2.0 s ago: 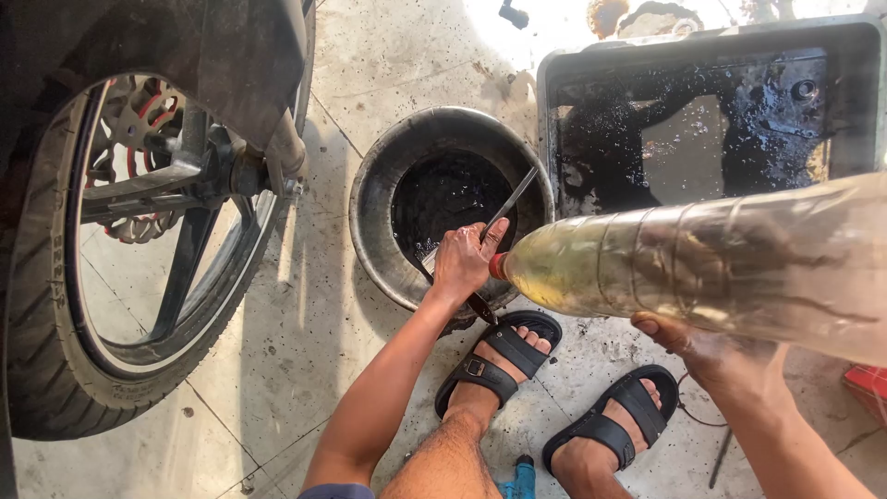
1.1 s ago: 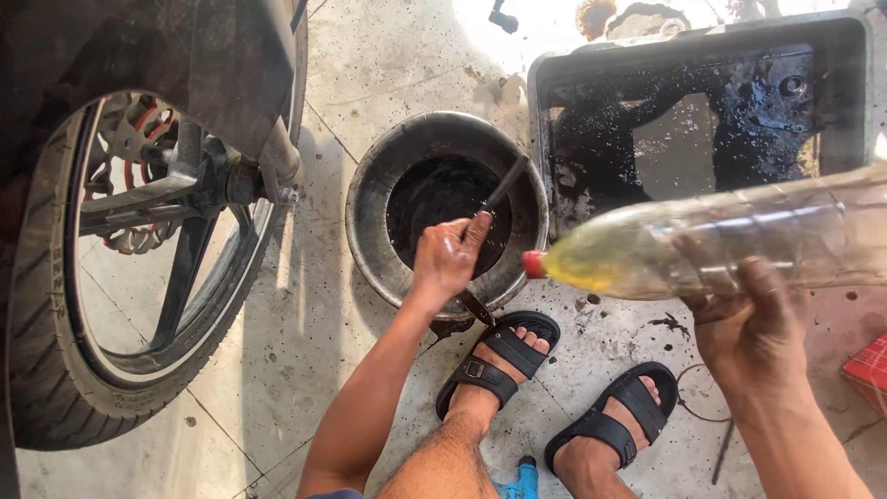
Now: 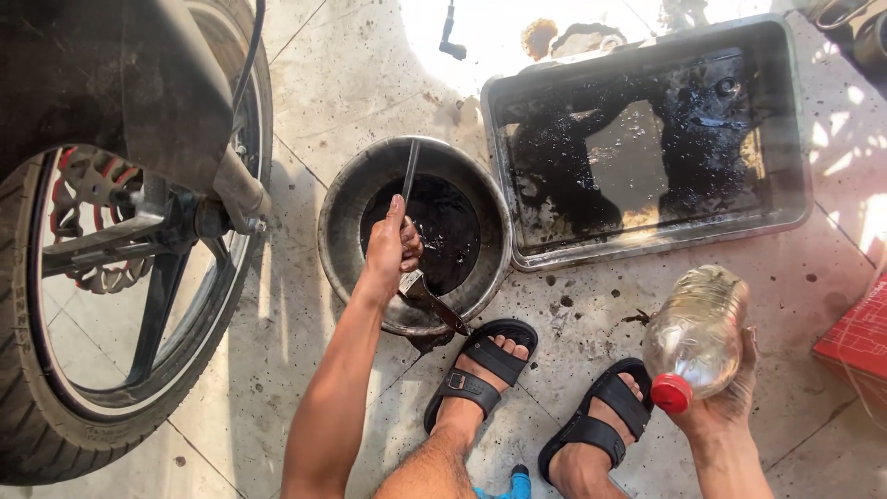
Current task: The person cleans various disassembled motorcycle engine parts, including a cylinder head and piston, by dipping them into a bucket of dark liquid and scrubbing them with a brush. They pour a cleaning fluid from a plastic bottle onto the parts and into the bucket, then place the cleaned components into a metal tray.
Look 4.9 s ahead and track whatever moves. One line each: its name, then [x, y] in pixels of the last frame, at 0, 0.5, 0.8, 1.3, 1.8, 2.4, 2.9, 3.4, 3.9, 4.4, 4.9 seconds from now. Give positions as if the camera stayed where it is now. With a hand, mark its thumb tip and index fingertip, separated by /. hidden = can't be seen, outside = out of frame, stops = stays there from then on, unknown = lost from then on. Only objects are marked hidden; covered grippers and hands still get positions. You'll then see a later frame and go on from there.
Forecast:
clear plastic bottle with red cap: [696, 334] [688, 331] [661, 322] [662, 333] [640, 328] [653, 350] [678, 331] [771, 338] stops
thin metal rod: [407, 186] [437, 192] [422, 177] [411, 148] outside outside hidden hidden hidden hidden hidden
left hand: [394, 196]/[398, 236] [420, 204]/[421, 245] [408, 185]/[401, 234] [396, 145]/[399, 188] outside outside outside [414, 240]/[390, 210] [404, 270]/[405, 264] [399, 281]/[405, 261] [395, 271]/[391, 244]
right hand: [744, 331]/[703, 304] [752, 331]/[706, 302] [745, 320]/[681, 304] [761, 352]/[701, 317] [752, 360]/[684, 326] [726, 353]/[684, 330] [743, 350]/[691, 325] [671, 343]/[646, 333] [497, 301]/[491, 285] [414, 242]/[407, 206] [431, 277]/[439, 274]

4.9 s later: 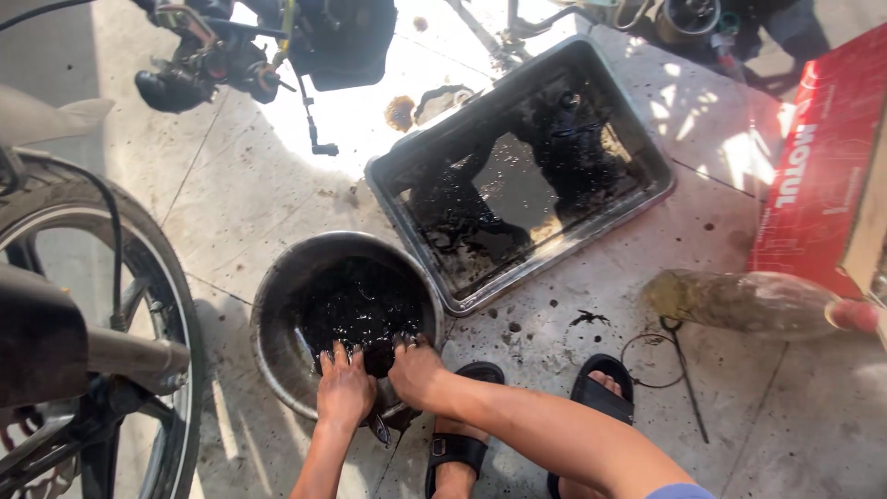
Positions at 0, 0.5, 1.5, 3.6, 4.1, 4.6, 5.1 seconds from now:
dark-handled paintbrush: [374, 420] [379, 409] hidden hidden hidden [391, 359] [391, 359]
dark finned engine cylinder: hidden hidden hidden outside [780, 34] [811, 23] [582, 218]
left hand: [368, 379]/[355, 353] [365, 367]/[355, 351] [251, 445]/[226, 427] unknown
right hand: [403, 374]/[410, 365] [379, 355]/[372, 348] [490, 331]/[484, 323] outside [783, 7]/[793, 34] [874, 3]/[847, 33] [605, 194]/[605, 196]

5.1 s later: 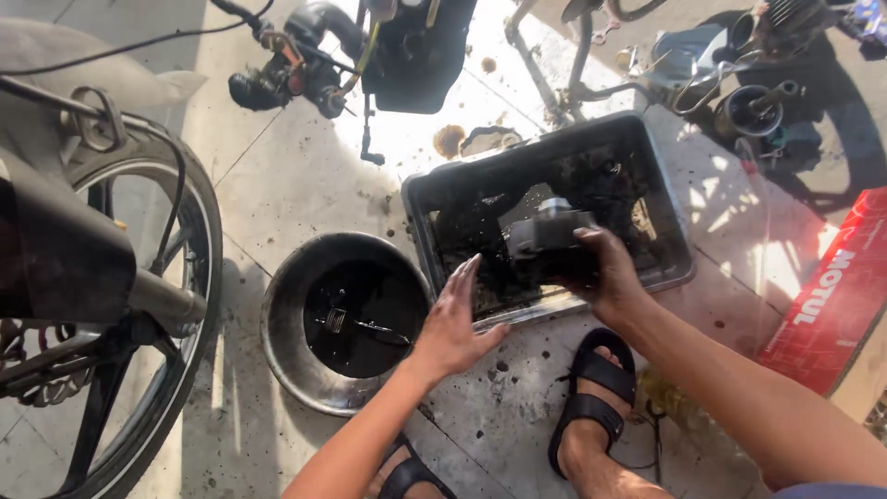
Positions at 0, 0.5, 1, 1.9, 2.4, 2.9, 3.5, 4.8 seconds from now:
clear plastic bottle with red cap: [675, 405] [675, 405] [675, 405] [675, 405] [675, 405] [675, 405] [675, 405] [727, 416]
dark finned engine cylinder: [552, 244] [479, 292] [475, 298] [481, 304] [491, 298] [497, 298] [521, 287] [521, 287]
small silver piston: [554, 208] [465, 262] hidden hidden [468, 216] [493, 192] [404, 284] [385, 324]
left hand: [503, 334]/[478, 260] [479, 314]/[451, 270] [473, 303]/[445, 287] [482, 316]/[451, 290] [493, 318]/[465, 278] [485, 320]/[478, 278] [407, 291]/[405, 271] [399, 340]/[378, 315]
right hand: [577, 228]/[581, 231] [483, 275]/[494, 275] [509, 350]/[489, 322] [502, 358]/[491, 317] [549, 311]/[541, 271] [486, 216]/[496, 177] [414, 307]/[399, 255] [694, 418]/[735, 382]

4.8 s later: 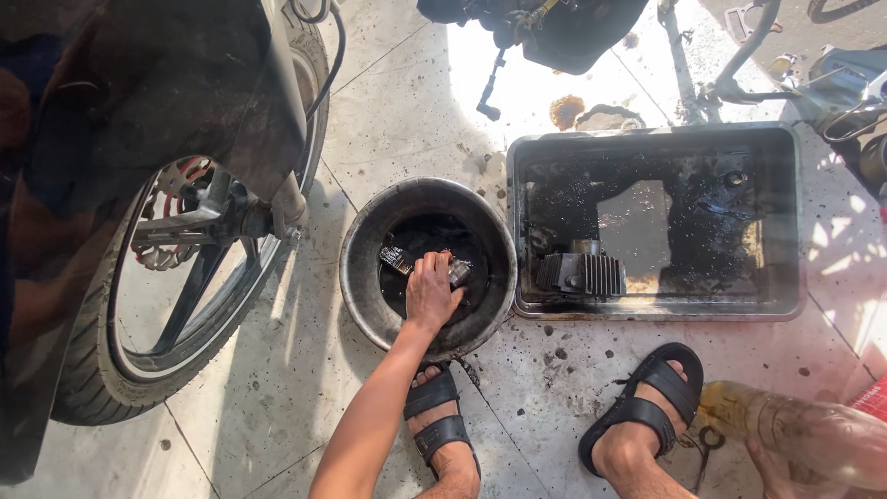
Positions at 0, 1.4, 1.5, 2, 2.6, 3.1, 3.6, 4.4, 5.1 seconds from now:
clear plastic bottle with red cap: [804, 432] [587, 260] [589, 252] [579, 253] [589, 249] [597, 255] stops
small silver piston: [455, 270] [438, 259] [438, 265] [437, 263] [435, 259] [445, 264] [428, 255] [442, 259] [437, 263]
left hand: [458, 291]/[448, 261] [453, 264]/[448, 240] [427, 255]/[448, 242] [424, 254]/[440, 242] [422, 251]/[434, 237] [431, 248]/[449, 245] [455, 266]/[429, 241] [450, 289]/[430, 251] [457, 280]/[440, 245]
right hand: [744, 435]/[799, 410] [607, 307]/[565, 227] [602, 301]/[568, 217] [602, 307]/[553, 221] [606, 297]/[562, 217] [616, 306]/[564, 225] [626, 264]/[565, 220] [619, 287]/[564, 222] [618, 285]/[563, 226]

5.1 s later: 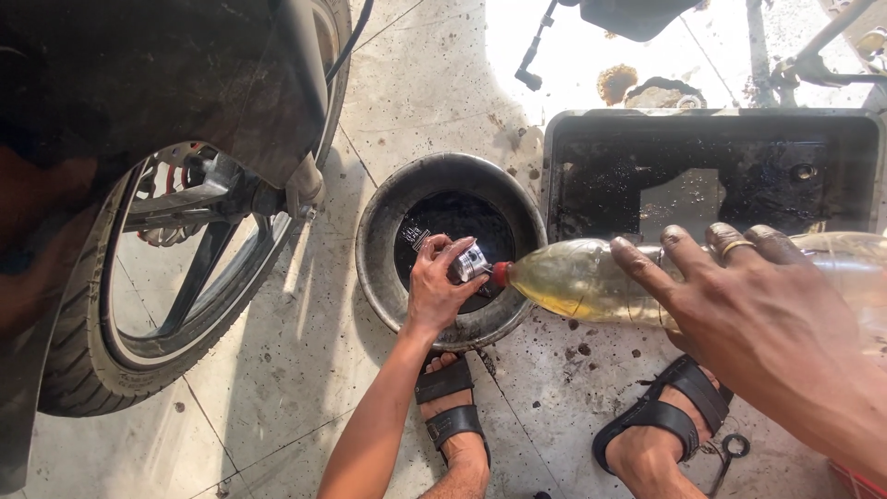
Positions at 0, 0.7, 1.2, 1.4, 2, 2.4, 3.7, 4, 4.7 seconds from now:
clear plastic bottle with red cap: [693, 281] [690, 276] [589, 285] [576, 280] [656, 304] [658, 304] [680, 361] [666, 383] [633, 456]
small silver piston: [468, 262] [468, 264] [440, 265] [428, 269] [460, 266] [452, 264] [430, 242] [420, 227] outside
left hand: [488, 279]/[471, 241] [481, 286]/[463, 246] [454, 292]/[446, 243] [437, 288]/[429, 254] [464, 279]/[460, 251] [461, 279]/[454, 246] [436, 256]/[413, 229] [430, 252]/[406, 211] outside
right hand: [683, 305]/[624, 234] [690, 283]/[620, 229] [634, 286]/[577, 243] [614, 284]/[577, 234] [673, 302]/[613, 251] [669, 307]/[618, 250] [705, 410]/[790, 370] [705, 438]/[779, 405] [643, 490]/[702, 474]

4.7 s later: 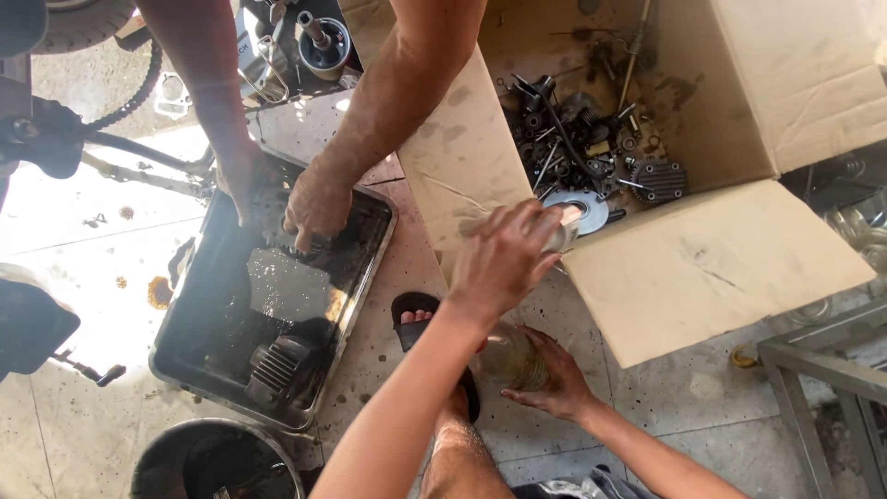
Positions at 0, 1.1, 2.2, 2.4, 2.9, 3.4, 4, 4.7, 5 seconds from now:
clear plastic bottle with red cap: [510, 358] [535, 299] [527, 205] stops
dark-handled paintbrush: [247, 482] [247, 482] [247, 482] [247, 482] [245, 456] [230, 477] outside outside [238, 467]
dark finned engine cylinder: [284, 369] [284, 369] outside outside outside outside outside stops
left hand: [554, 244]/[559, 203] [311, 402]/[251, 374] outside outside outside outside outside outside outside
right hand: [504, 396]/[515, 329] [495, 367]/[499, 315] [433, 386]/[411, 359] [298, 490]/[277, 482] [263, 465]/[246, 458] [234, 484]/[222, 481] outside outside [248, 475]/[238, 474]

